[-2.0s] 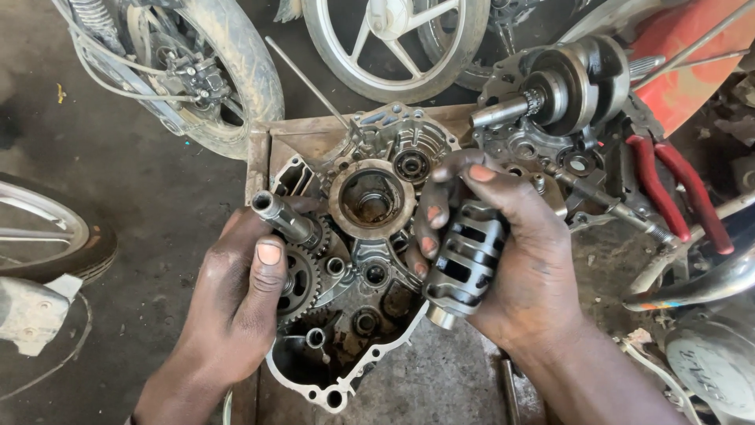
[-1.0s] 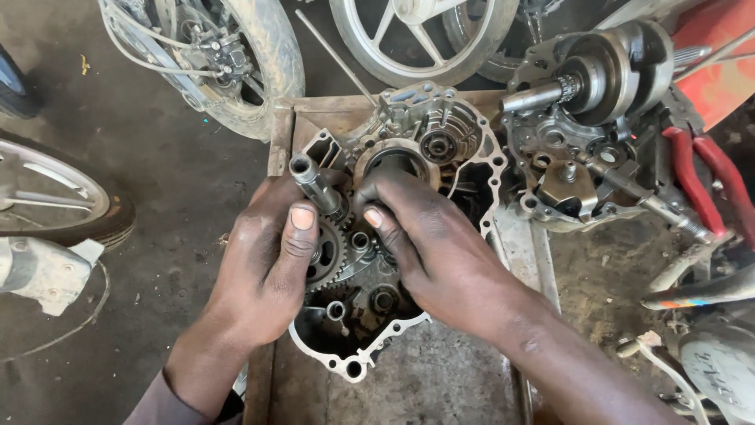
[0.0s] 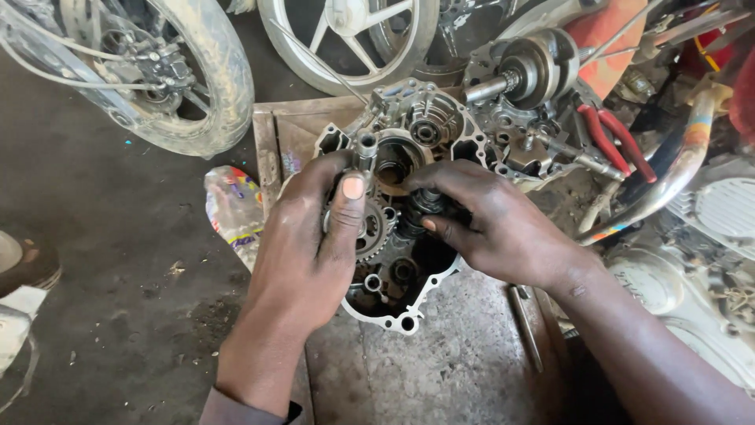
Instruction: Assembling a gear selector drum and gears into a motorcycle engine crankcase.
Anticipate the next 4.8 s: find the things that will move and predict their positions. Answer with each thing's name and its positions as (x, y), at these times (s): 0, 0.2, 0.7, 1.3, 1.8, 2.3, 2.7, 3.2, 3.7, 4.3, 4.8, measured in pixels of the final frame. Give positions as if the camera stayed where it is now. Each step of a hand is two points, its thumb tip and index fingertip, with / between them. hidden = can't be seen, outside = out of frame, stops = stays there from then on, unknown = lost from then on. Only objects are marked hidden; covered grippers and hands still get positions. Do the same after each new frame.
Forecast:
grooved steel gear selector drum: (420, 208) (424, 211) (426, 208) (439, 197) (459, 193) (467, 188) (463, 188) (466, 180) (466, 178) (430, 201) (422, 207)
left hand: (351, 179)/(360, 163) (350, 177)/(367, 174) (350, 164)/(359, 183) (351, 162)/(359, 164) (347, 166)/(351, 156) (342, 170)/(345, 157) (344, 170)/(347, 163) (345, 168)/(349, 164) (345, 171)/(349, 165) (346, 166)/(355, 163) (348, 164)/(355, 165)
right hand: (421, 223)/(404, 187) (425, 226)/(411, 189) (428, 223)/(418, 180) (449, 211)/(449, 137) (478, 196)/(483, 116) (483, 187)/(489, 107) (480, 189)/(486, 112) (486, 171)/(484, 109) (492, 147)/(498, 111) (428, 224)/(426, 175) (433, 227)/(418, 179)

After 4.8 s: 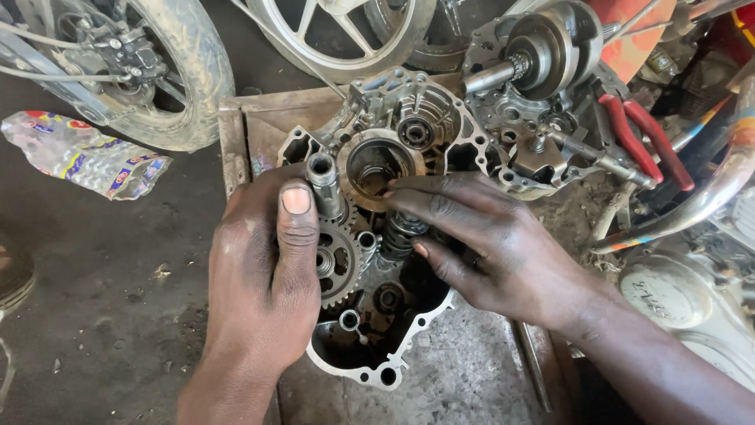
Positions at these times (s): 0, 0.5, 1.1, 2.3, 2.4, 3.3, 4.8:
grooved steel gear selector drum: (402, 231) (405, 234) (404, 234) (484, 275) (485, 281) (473, 291) (465, 299)
left hand: (294, 194)/(319, 183) (292, 193)/(316, 175) (293, 191)/(317, 179) (295, 189)/(320, 188) (295, 190)/(317, 209) (295, 190)/(320, 197) (293, 190)/(323, 189)
right hand: (417, 253)/(396, 199) (418, 260)/(395, 212) (422, 253)/(397, 208) (464, 215)/(411, 229) (455, 218)/(413, 240) (442, 234)/(390, 242) (432, 239)/(386, 248)

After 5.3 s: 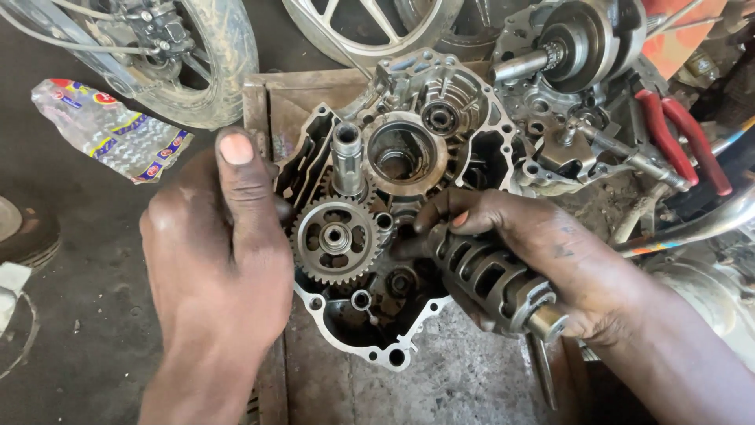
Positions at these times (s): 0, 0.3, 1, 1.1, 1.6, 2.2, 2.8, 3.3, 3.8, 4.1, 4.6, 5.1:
grooved steel gear selector drum: (495, 281) (467, 284) (452, 276) (452, 280) (444, 289) (440, 285) (462, 282) (473, 287) (472, 285) (461, 279) (453, 186) (441, 200)
left hand: (231, 141)/(269, 196) (242, 150)/(254, 238) (278, 163)/(281, 228) (280, 162)/(282, 229) (282, 164)/(285, 232) (300, 167)/(299, 232) (305, 175)/(307, 219) (310, 175)/(313, 214) (315, 176)/(312, 217) stops
right hand: (459, 223)/(423, 225) (444, 225)/(406, 229) (445, 221)/(400, 218) (442, 225)/(394, 221) (444, 232)/(410, 230) (437, 228)/(396, 228) (456, 221)/(411, 218) (452, 236)/(397, 208) (445, 236)/(397, 219) (442, 227)/(393, 206) (436, 195)/(435, 146) (414, 225)/(416, 174)

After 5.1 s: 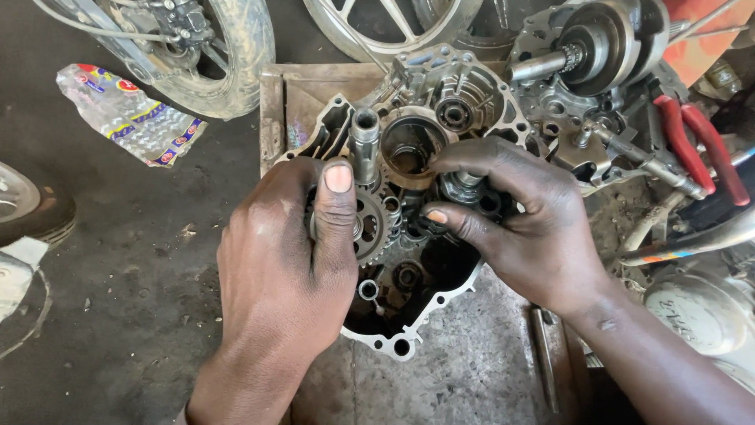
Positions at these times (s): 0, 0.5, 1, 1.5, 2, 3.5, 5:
grooved steel gear selector drum: (454, 198) (429, 204) (429, 219) (429, 223) (429, 216) (436, 218) (414, 227)
left hand: (335, 169)/(325, 208) (337, 172)/(329, 207) (339, 171)/(328, 209) (340, 171)/(329, 206) (342, 171)/(332, 202) (350, 172)/(330, 201) (343, 175)/(330, 203)
right hand: (427, 223)/(432, 171) (420, 227)/(409, 156) (488, 228)/(417, 202) (479, 232)/(406, 203) (474, 236)/(394, 183) (410, 254)/(423, 203) (420, 251)/(398, 216)

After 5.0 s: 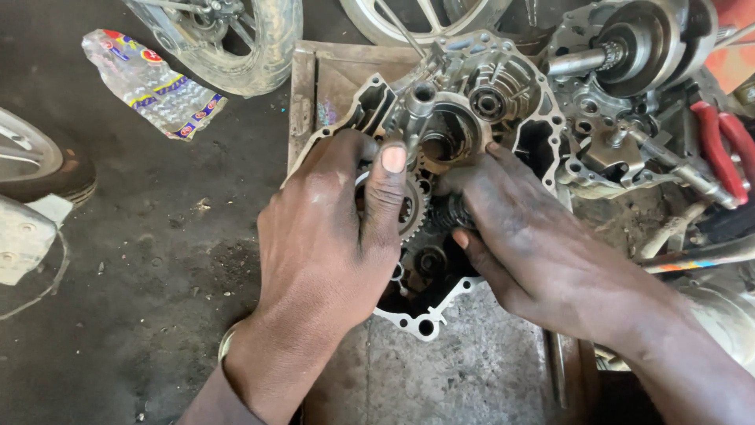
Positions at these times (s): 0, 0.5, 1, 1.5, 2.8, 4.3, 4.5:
grooved steel gear selector drum: (452, 210) (458, 206) (457, 210) (466, 203) (471, 197) (539, 181) (525, 175)
right hand: (455, 234)/(436, 198) (454, 243)/(451, 182) (447, 248)/(446, 179) (461, 238)/(447, 188) (454, 235)/(467, 172) (540, 161)/(542, 142) (509, 185)/(521, 141)

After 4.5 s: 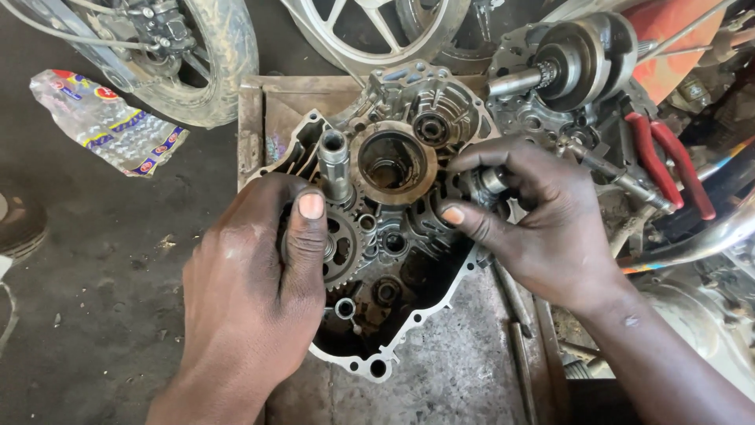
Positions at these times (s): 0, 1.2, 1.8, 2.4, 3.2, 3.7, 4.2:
grooved steel gear selector drum: (460, 205) (409, 232) (408, 240) (408, 241) (406, 235) (402, 243) (407, 242)
right hand: (445, 217)/(453, 172) (416, 253)/(400, 217) (420, 261)/(399, 229) (420, 269)/(401, 233) (412, 260)/(393, 213) (406, 269)/(383, 235) (417, 268)/(395, 235)

